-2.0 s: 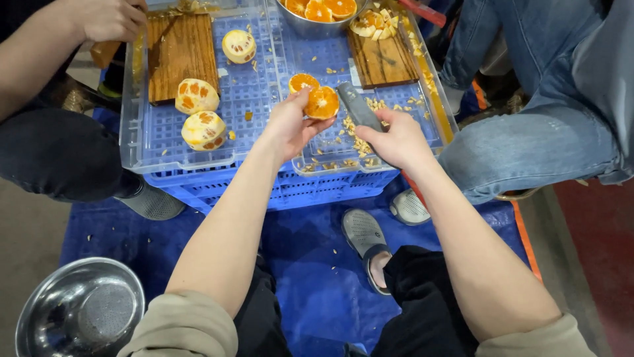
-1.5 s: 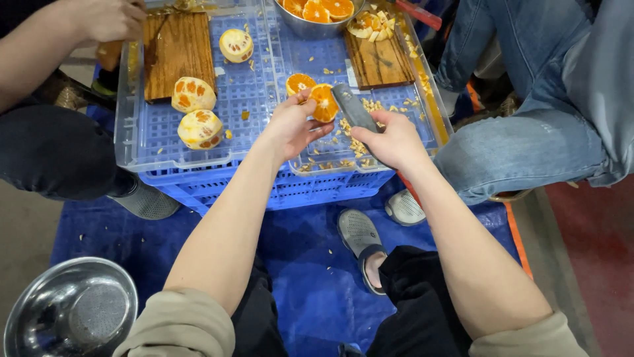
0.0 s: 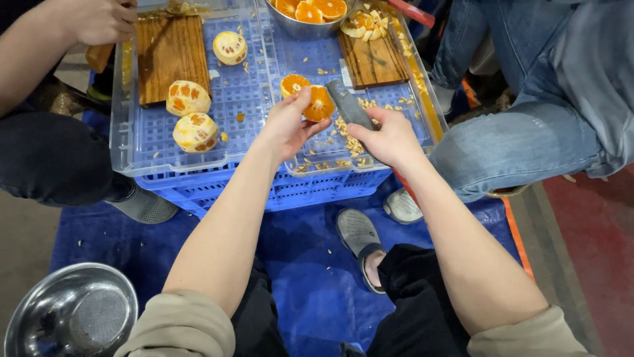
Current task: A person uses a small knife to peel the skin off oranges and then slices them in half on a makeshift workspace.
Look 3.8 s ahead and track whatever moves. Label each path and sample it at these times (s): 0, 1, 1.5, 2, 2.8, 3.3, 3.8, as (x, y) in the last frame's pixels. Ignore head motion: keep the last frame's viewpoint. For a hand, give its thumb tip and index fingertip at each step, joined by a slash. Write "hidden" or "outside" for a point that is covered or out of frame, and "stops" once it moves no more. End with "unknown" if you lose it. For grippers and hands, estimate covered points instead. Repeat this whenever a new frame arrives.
left hand: (308, 86)/(311, 91) (314, 96)/(303, 96) (310, 86)/(311, 91) (309, 94)/(305, 90) (310, 87)/(299, 96) (308, 91)/(303, 97) (314, 102)/(305, 94)

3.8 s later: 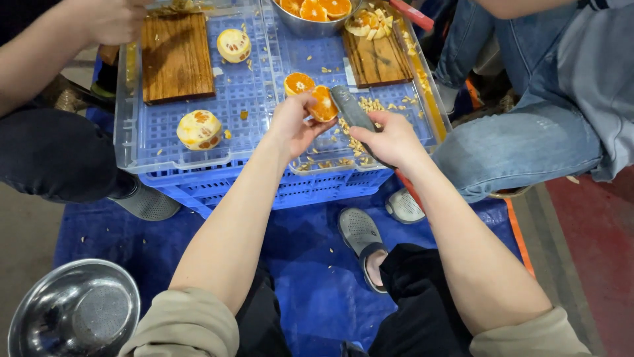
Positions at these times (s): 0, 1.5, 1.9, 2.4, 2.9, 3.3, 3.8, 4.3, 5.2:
peeled orange half: (321, 104) (329, 104) (328, 105) (331, 87) (336, 93) (324, 88) (319, 94) (315, 94) (325, 102)
left hand: (317, 100)/(308, 92) (318, 89)/(318, 95) (319, 91)/(317, 96) (329, 87)/(326, 79) (331, 100)/(329, 87) (319, 96)/(312, 88) (320, 93)/(310, 86) (316, 97)/(305, 86) (319, 98)/(314, 86)
right hand: (347, 130)/(358, 123) (350, 121)/(359, 120) (346, 125)/(354, 123) (354, 138)/(368, 133) (348, 122)/(358, 121) (357, 124)/(362, 120) (364, 117)/(368, 110) (365, 128)/(377, 115) (350, 123)/(360, 115)

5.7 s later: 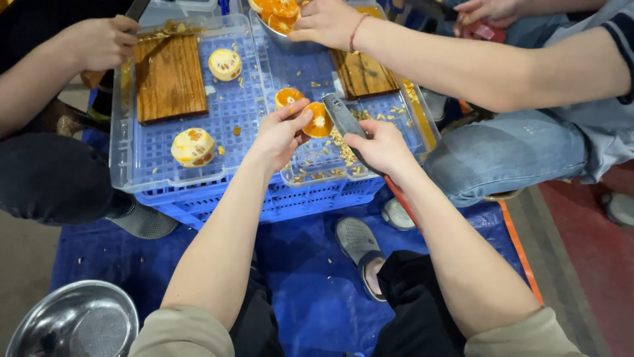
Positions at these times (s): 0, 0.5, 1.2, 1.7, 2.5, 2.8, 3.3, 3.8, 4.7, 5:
knife with red handle: (352, 128) (355, 127) (351, 141) (351, 137) (349, 126) (350, 126) (351, 128) (347, 129) (347, 133) (357, 124)
peeled orange half: (317, 120) (303, 70) (310, 27) stops
peeled orange half: (288, 99) (288, 99) (288, 99) (301, 124) (307, 117) (303, 113) (306, 116) (305, 120) (307, 115) (308, 114)
left hand: (311, 110)/(307, 101) (296, 57)/(291, 57) (292, 115)/(292, 108) (293, 124)/(290, 118) (299, 111)/(296, 113) (298, 105)/(294, 109) (302, 111)/(298, 113) (302, 114)/(297, 115) (301, 111)/(296, 112) (304, 111)/(298, 110)
right hand: (341, 137)/(347, 134) (346, 135)/(354, 130) (350, 150)/(359, 142) (352, 147)/(358, 139) (348, 136)/(355, 126) (349, 138)/(358, 128) (349, 140)/(358, 128) (349, 138)/(356, 128) (351, 143)/(355, 136) (357, 133)/(361, 125)

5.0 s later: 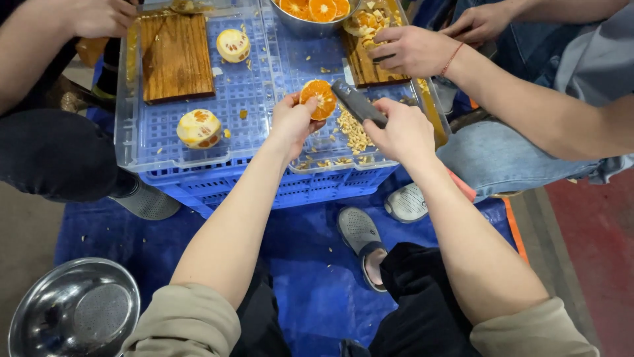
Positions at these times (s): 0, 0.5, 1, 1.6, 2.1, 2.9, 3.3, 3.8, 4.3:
knife with red handle: (367, 111) (358, 117) (360, 119) (364, 119) (362, 120) (359, 121) (355, 127) (370, 113) (363, 110)
right hand: (367, 121)/(371, 113) (360, 128)/(365, 120) (362, 130)/(366, 122) (365, 131)/(369, 123) (364, 133)/(372, 121) (356, 136)/(367, 123) (351, 137)/(358, 132) (364, 124)/(372, 114) (365, 121)/(368, 111)

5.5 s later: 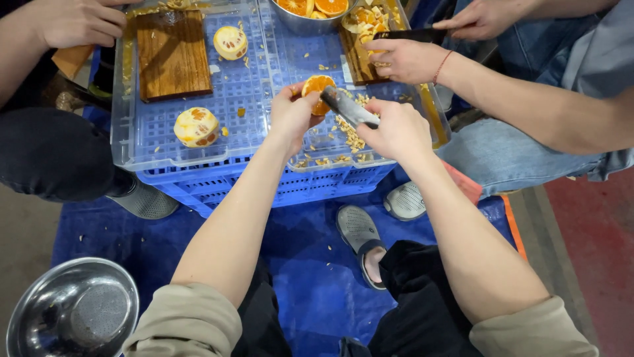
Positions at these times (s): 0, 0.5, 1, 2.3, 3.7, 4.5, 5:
knife with red handle: (358, 113) (356, 115) (366, 108) (355, 118) (364, 119) (370, 108) (366, 105)
right hand: (357, 126)/(362, 115) (358, 128)/(365, 116) (368, 118)/(375, 105) (358, 126)/(361, 117) (364, 130)/(368, 119) (372, 119)/(379, 110) (365, 117)/(368, 110)

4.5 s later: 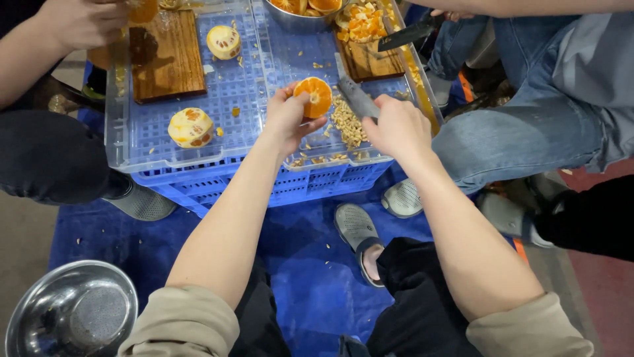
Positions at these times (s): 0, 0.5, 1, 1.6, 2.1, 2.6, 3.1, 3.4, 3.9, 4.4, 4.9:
knife with red handle: (365, 106) (360, 104) (362, 105) (358, 105) (360, 106) (357, 110) (354, 115) (354, 114) (365, 108) (360, 102) (355, 104)
left hand: (304, 94)/(298, 87) (309, 96)/(302, 84) (311, 94)/(308, 82) (314, 93)/(306, 87) (313, 91)/(311, 82) (317, 93)/(307, 77) (318, 92)/(311, 79) (318, 89)/(311, 82) (302, 85)/(301, 82) (312, 91)/(307, 80) (314, 88)/(310, 79)
right hand: (366, 118)/(374, 108) (359, 115)/(363, 109) (361, 117)/(367, 109) (358, 117)/(361, 109) (362, 118)/(364, 112) (357, 123)/(361, 112) (351, 128)/(355, 119) (353, 129)/(354, 122) (364, 123)/(372, 111) (356, 114)/(360, 103) (350, 117)/(353, 111)

